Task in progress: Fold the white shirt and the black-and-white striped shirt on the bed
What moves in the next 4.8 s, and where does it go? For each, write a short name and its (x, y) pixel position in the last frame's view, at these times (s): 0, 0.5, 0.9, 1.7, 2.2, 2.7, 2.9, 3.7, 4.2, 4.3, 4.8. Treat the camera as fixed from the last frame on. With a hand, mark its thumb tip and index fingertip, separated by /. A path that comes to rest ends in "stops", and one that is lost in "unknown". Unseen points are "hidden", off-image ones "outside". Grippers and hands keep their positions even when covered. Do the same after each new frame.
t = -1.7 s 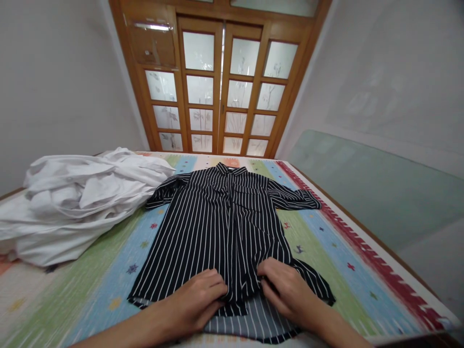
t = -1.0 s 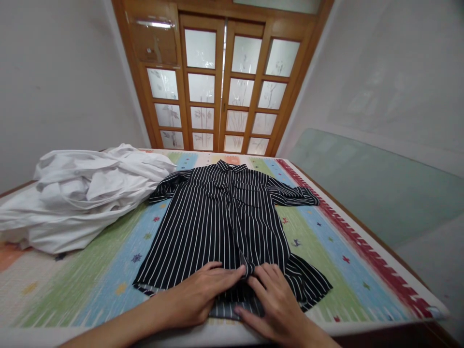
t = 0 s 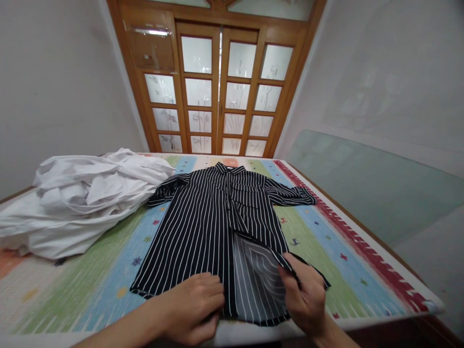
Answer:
left hand: (213, 320)/(215, 322) (206, 303)/(203, 304) (225, 211)/(224, 212) (229, 196)/(232, 191) (232, 205)/(229, 195) (231, 201)/(229, 191) (224, 187)/(225, 183) (225, 179)/(227, 179) stops
right hand: (284, 267)/(275, 271) (231, 333)/(232, 318) (278, 252)/(285, 252) (267, 221)/(270, 226) (227, 184)/(228, 185) (231, 179)/(229, 181) stops

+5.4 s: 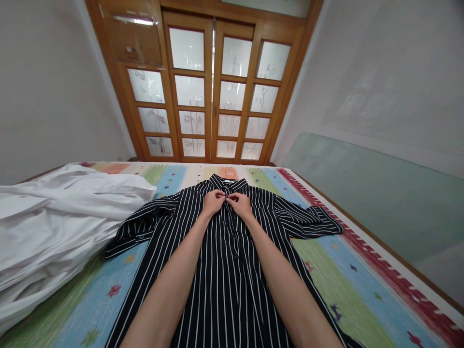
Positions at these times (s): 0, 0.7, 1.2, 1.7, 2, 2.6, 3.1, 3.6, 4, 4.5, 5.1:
black-and-white striped shirt: (226, 265) (227, 264) (226, 266) (226, 266) (226, 270) (229, 277) stops
left hand: (223, 198)/(226, 196) (224, 197)/(226, 196) (223, 197)/(222, 192) (219, 199)/(225, 199) (221, 205)/(225, 202) (226, 214)/(227, 213) stops
right hand: (228, 199)/(226, 199) (227, 199)/(226, 199) (229, 196)/(227, 199) (230, 199)/(226, 199) (229, 202)/(225, 200) (230, 212)/(229, 215) (232, 209)/(229, 210) (230, 208)/(229, 215) (232, 209)/(229, 215) (229, 213)/(227, 213) (228, 214)/(226, 214)

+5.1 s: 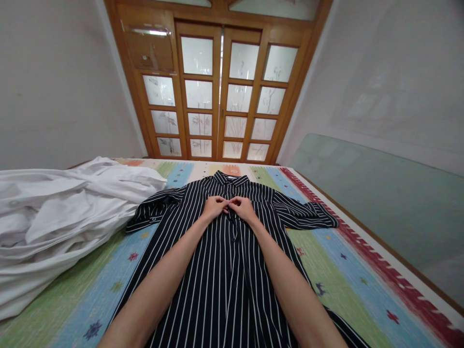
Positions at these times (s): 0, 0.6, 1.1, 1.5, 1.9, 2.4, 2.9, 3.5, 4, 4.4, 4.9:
black-and-white striped shirt: (228, 258) (228, 258) (228, 258) (229, 259) (230, 259) (229, 260) (229, 259) (229, 263) (231, 270) stops
left hand: (229, 202)/(228, 204) (227, 201)/(227, 204) (226, 201)/(226, 204) (227, 200)/(225, 203) (227, 200)/(226, 203) (226, 201)/(224, 198) (225, 202)/(224, 198) (225, 227)/(226, 217) (240, 322)/(239, 268) outside/(249, 303) (222, 304)/(235, 298)
right hand: (229, 204)/(228, 205) (229, 204)/(228, 204) (230, 202)/(228, 204) (229, 204)/(228, 204) (231, 201)/(229, 204) (232, 203)/(229, 203) (230, 202)/(228, 203) (235, 207)/(230, 205) (229, 225)/(233, 228) (232, 218)/(232, 223) (236, 217)/(233, 222)

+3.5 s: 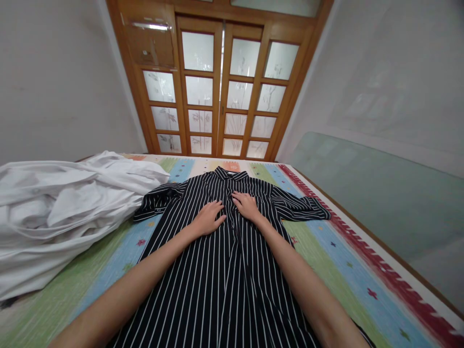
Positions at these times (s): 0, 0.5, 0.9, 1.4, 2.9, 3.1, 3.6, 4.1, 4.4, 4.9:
left hand: (225, 218)/(226, 209) (239, 296)/(238, 253) (253, 326)/(246, 281) (223, 281)/(235, 276) (228, 212)/(228, 213) stops
right hand: (234, 200)/(230, 198) (229, 216)/(233, 219) (232, 210)/(232, 215) (236, 209)/(233, 214) (239, 207)/(236, 212) (232, 212)/(231, 214) stops

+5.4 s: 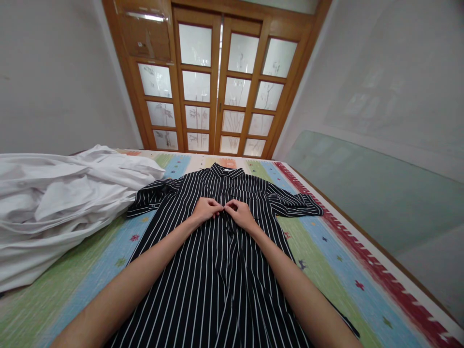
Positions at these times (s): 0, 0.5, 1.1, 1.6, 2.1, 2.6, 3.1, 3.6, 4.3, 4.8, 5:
left hand: (222, 209)/(221, 211) (218, 215)/(219, 211) (223, 234)/(227, 231) (225, 229)/(225, 229) (219, 230)/(222, 228) (226, 230)/(229, 229) (227, 230)/(226, 227) (227, 231)/(224, 227) (226, 229)/(221, 229) (228, 228)/(222, 224) (228, 229)/(222, 225)
right hand: (226, 207)/(225, 209) (227, 210)/(227, 212) (230, 235)/(227, 234) (231, 227)/(229, 231) (229, 232)/(229, 233) (234, 224)/(232, 226) (231, 227)/(230, 229) (229, 228)/(228, 228) stops

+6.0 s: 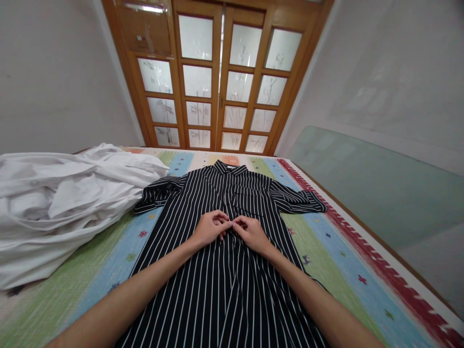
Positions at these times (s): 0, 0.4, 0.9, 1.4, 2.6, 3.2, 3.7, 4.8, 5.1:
left hand: (233, 223)/(229, 221) (231, 222)/(227, 220) (226, 222)/(227, 222) (228, 257)/(231, 255) (232, 253)/(234, 254) (232, 255)/(231, 253) (230, 255)/(224, 247) stops
right hand: (232, 224)/(231, 228) (233, 224)/(231, 228) (230, 230)/(227, 227) (234, 249)/(240, 257) (237, 249)/(238, 240) (239, 251)/(239, 251) (232, 256)/(230, 253) stops

